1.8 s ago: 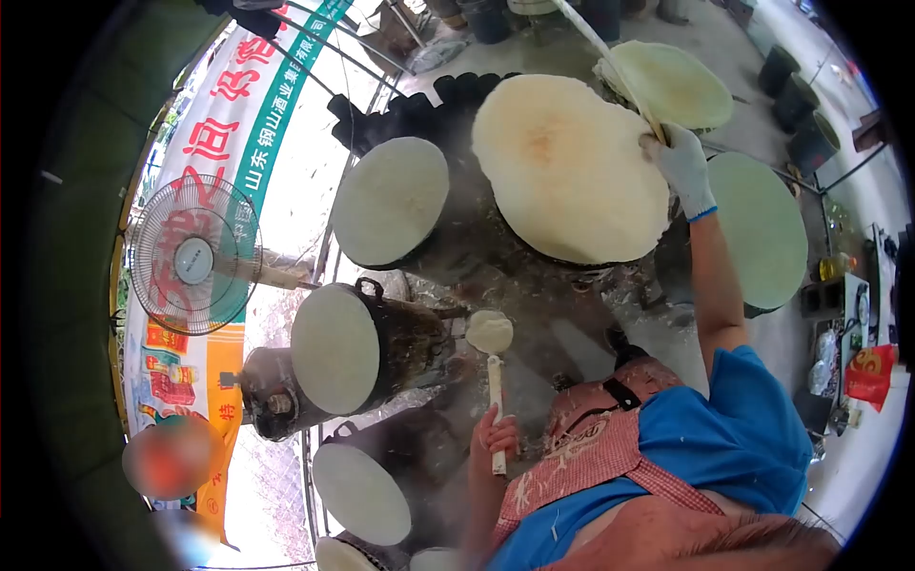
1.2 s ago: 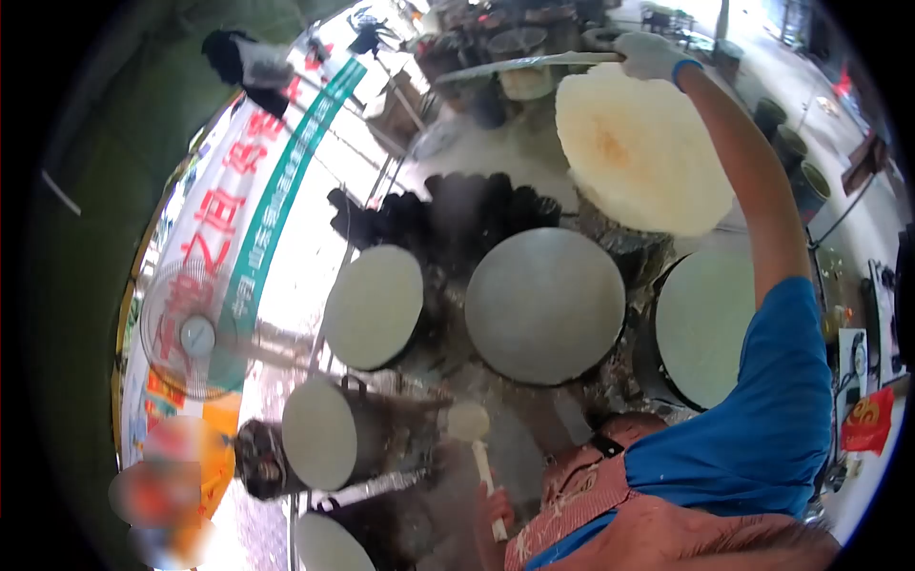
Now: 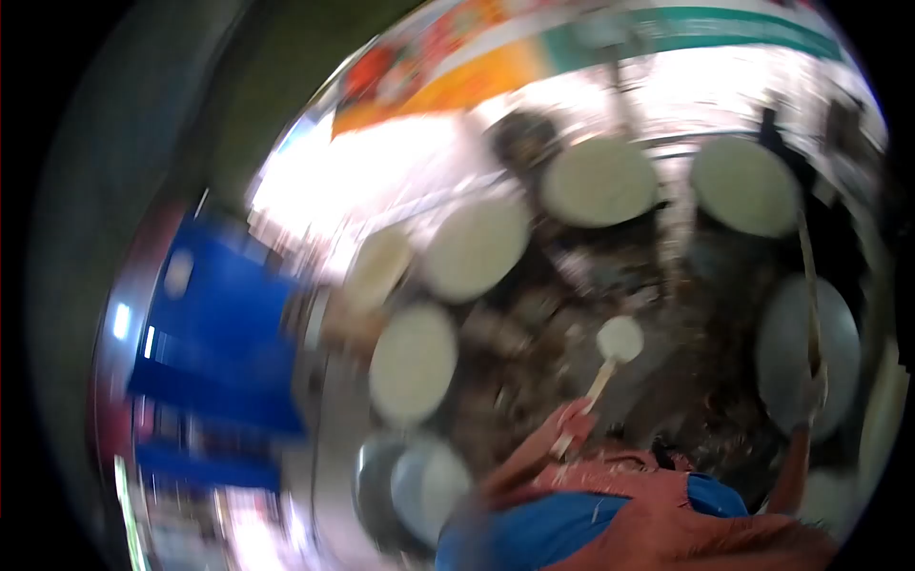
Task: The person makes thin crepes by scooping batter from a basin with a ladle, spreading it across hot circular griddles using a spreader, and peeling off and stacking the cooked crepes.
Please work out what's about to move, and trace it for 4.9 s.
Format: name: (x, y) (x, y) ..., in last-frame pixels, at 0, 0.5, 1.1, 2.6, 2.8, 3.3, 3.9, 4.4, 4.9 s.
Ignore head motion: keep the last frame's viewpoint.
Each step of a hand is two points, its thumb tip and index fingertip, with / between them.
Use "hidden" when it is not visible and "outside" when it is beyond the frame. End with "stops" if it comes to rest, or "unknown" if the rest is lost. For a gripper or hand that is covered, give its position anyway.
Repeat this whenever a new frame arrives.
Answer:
metal ladle with wooden handle: (600, 380) (439, 523) (435, 537) outside outside outside outside (339, 553) (368, 483)
long flat wooden spreader: (812, 314) (453, 431) (429, 503) (401, 525) (315, 517) (389, 520) (305, 512) (392, 514) (457, 458)
left hand: (582, 400)/(598, 398) (451, 538)/(455, 539) (443, 534)/(441, 536) outside outside outside outside (354, 570)/outside (375, 504)/(373, 514)
right hand: (808, 361)/(821, 353) (500, 421)/(504, 407) (437, 495)/(441, 486) (425, 514)/(419, 499) (345, 501)/(334, 486) (424, 511)/(421, 498) (353, 508)/(345, 494) (439, 523)/(441, 510) (515, 493)/(523, 477)

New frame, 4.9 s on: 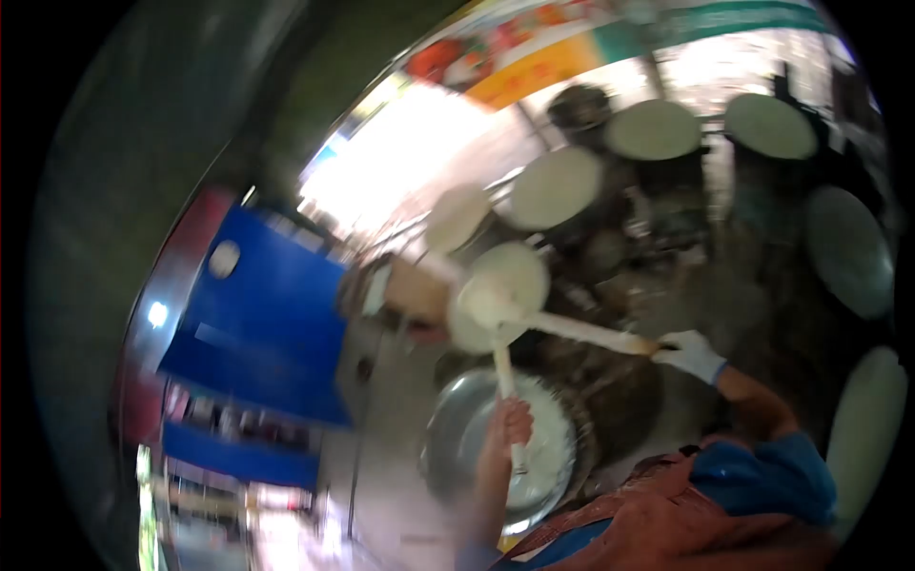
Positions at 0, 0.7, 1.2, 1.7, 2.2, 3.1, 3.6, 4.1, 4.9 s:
metal ladle with wooden handle: (503, 368) (842, 207) (861, 206) (822, 121) (767, 5) (750, 206) (730, 233) (722, 240) (715, 244)
long flat wooden spreader: (593, 335) (889, 302) (879, 270) (885, 283) (855, 247) (885, 259) (863, 224) (848, 231) (846, 213)
left hand: (508, 396)/(506, 411) (836, 226)/(837, 222) (843, 220)/(855, 202) (813, 143)/(821, 138) (779, 52)/(798, 40) (737, 219)/(739, 223) (717, 253)/(710, 255) (711, 257)/(706, 258) (706, 258)/(702, 258)
right hand: (657, 360)/(659, 347) (878, 361)/(878, 368) (865, 305)/(866, 307) (876, 294)/(873, 299) (850, 273)/(849, 276) (887, 286)/(884, 296) (877, 274)/(875, 284) (873, 280)/(875, 286) (877, 258)/(877, 263)

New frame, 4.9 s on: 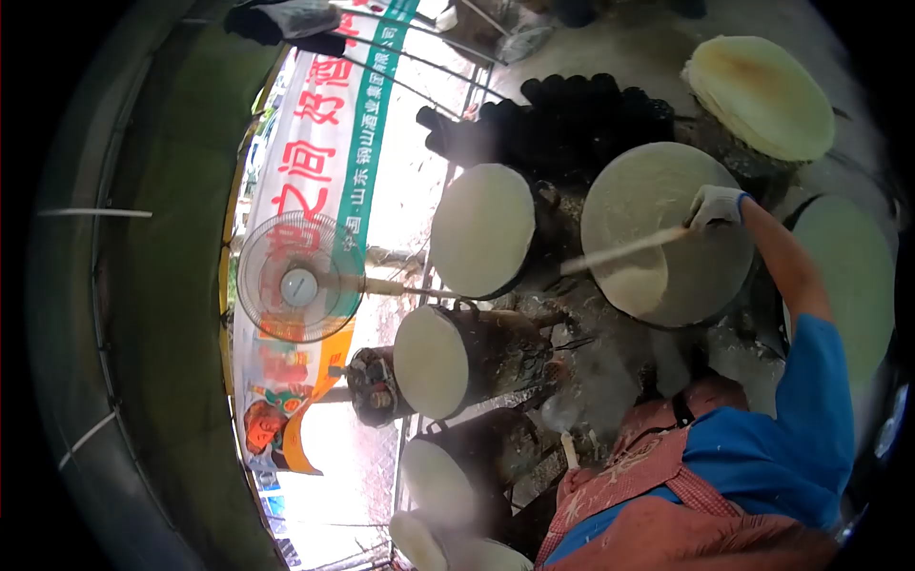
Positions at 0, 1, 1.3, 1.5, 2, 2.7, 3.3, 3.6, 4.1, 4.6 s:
metal ladle with wooden handle: (569, 445) (509, 464) (523, 462) (534, 452) (571, 438) (579, 425) (552, 419) (565, 373) (638, 312) (591, 381)
long flat wooden spreader: (632, 247) (652, 358) (698, 335) (688, 338) (733, 272) (681, 253) (736, 237) (749, 253) (697, 330) (716, 337)
left hand: (576, 468)/(574, 474) (508, 497)/(508, 503) (522, 492)/(519, 500) (528, 485)/(524, 494) (561, 467)/(553, 479) (565, 459)/(556, 472) (550, 443)/(542, 456) (560, 396)/(552, 409) (638, 323)/(643, 340) (577, 402)/(596, 393)
right hand: (706, 227)/(711, 228) (666, 391)/(671, 384) (701, 376)/(707, 369) (700, 386)/(707, 383) (747, 331)/(751, 327) (718, 304)/(723, 297) (759, 277)/(762, 279) (763, 302)/(768, 309) (715, 377)/(719, 378) (728, 380)/(739, 371)

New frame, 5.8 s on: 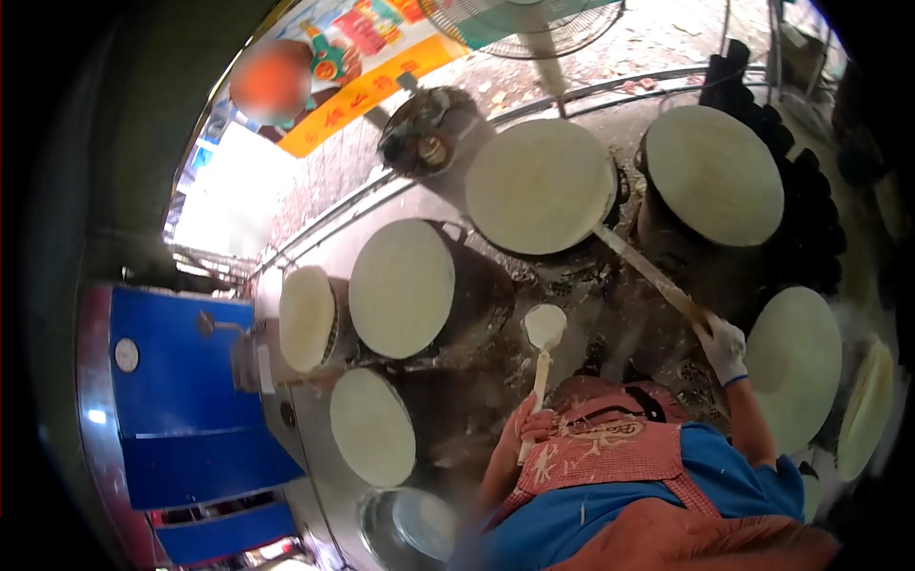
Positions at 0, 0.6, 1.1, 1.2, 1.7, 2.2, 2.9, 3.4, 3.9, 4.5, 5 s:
metal ladle with wooden handle: (542, 371) (475, 404) (461, 400) (464, 394) (465, 394) (443, 497) (420, 497) (421, 497) (449, 565) (468, 565) (462, 561)
long flat wooden spreader: (652, 274) (533, 268) (471, 248) (455, 201) (431, 21) (329, 146) (263, 285) (297, 400) (354, 509) (441, 550) (449, 549)
pale cooked crepe: (540, 186) (540, 186) (536, 182) (534, 182) (523, 56) (439, 202) (263, 329) (307, 319) stops
left hand: (530, 393)/(530, 416) (468, 422)/(477, 431) (455, 417)/(455, 439) (459, 414)/(460, 436) (468, 421)/(478, 441) (456, 508)/(465, 520) (433, 507)/(425, 496) (437, 509)/(430, 496) (460, 566)/(462, 565) (470, 559)/(471, 561) (464, 556)/(467, 558)
right hand: (700, 326)/(707, 310) (569, 298)/(579, 291) (533, 245)/(534, 230) (532, 202)/(534, 191) (511, 13)/(504, 4) (342, 183)/(339, 179) (266, 295)/(270, 296) (322, 292)/(327, 285) (345, 478)/(343, 470) (435, 540)/(431, 528) (449, 541)/(448, 529)

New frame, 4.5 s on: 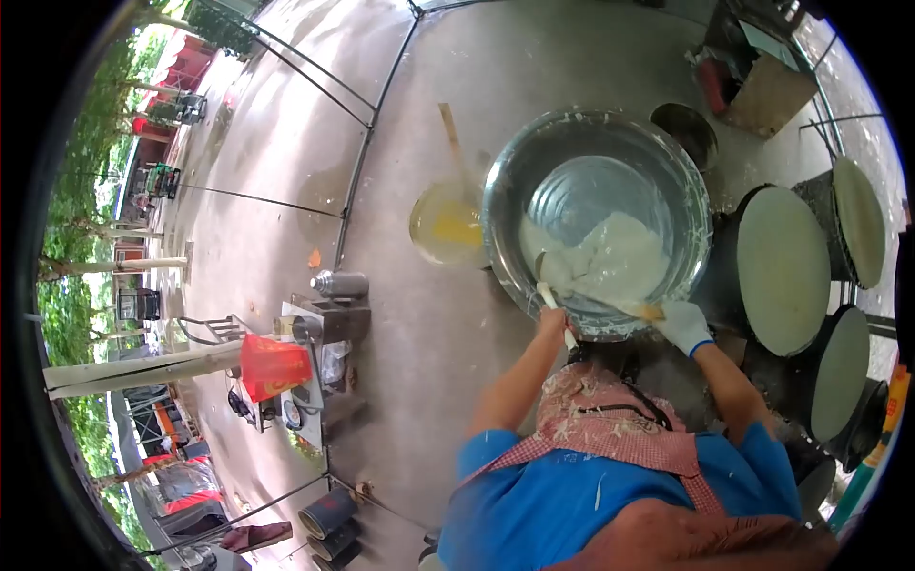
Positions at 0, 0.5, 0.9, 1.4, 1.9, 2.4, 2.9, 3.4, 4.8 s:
metal ladle with wooden handle: (549, 297) (559, 290) (546, 328) (561, 359) (475, 405) (603, 360) (763, 418) (792, 538) (814, 458)
long flat wooden spreader: (618, 303) (612, 310) (685, 284) (654, 340) (798, 300) (701, 371) (764, 457) (740, 555) (806, 530)
left hand: (564, 307)/(557, 304) (571, 297)/(566, 302) (535, 354)/(544, 374) (549, 367)/(543, 392) (449, 439)/(453, 474) (585, 365)/(565, 394) (728, 439)/(699, 453) (793, 532)/(788, 539) (799, 457)/(809, 449)
right hand: (652, 319)/(665, 311) (644, 339)/(656, 335) (727, 346)/(738, 324) (689, 383)/(695, 368) (814, 398)/(825, 372) (719, 432)/(726, 423) (732, 516)/(736, 508) outside (786, 537)/(782, 537)

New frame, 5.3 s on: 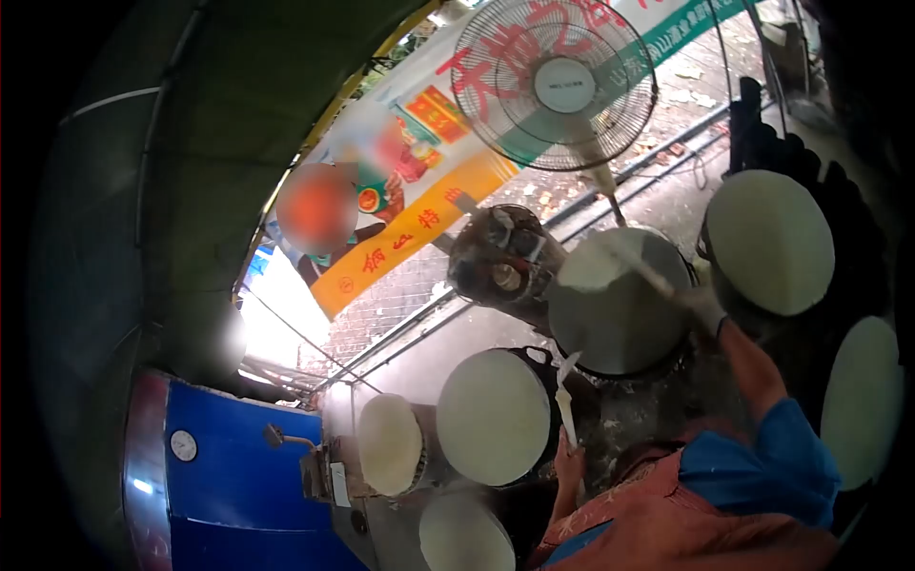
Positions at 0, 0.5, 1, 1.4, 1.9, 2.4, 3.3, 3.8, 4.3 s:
metal ladle with wooden handle: (566, 408) (574, 431) (581, 454) (577, 466) (576, 473) (582, 490) (534, 535) (562, 512) (610, 479)
long flat wooden spreader: (643, 268) (630, 306) (624, 253) (599, 259) (598, 302) (615, 327) (627, 389) (671, 346) (676, 279)
left hand: (578, 447)/(562, 429) (592, 467)/(573, 453) (605, 482)/(585, 472) (607, 491)/(584, 482) (606, 501)/(582, 491) (606, 516)/(583, 501) outside/(548, 546) (569, 548)/(575, 525) (607, 516)/(613, 502)
right hand: (670, 304)/(668, 298) (678, 305)/(676, 306) (665, 271)/(662, 268) (658, 267)/(653, 264) (656, 278)/(650, 277) (671, 289)/(675, 286) (657, 418)/(660, 411) (704, 381)/(711, 381) (705, 314)/(709, 315)

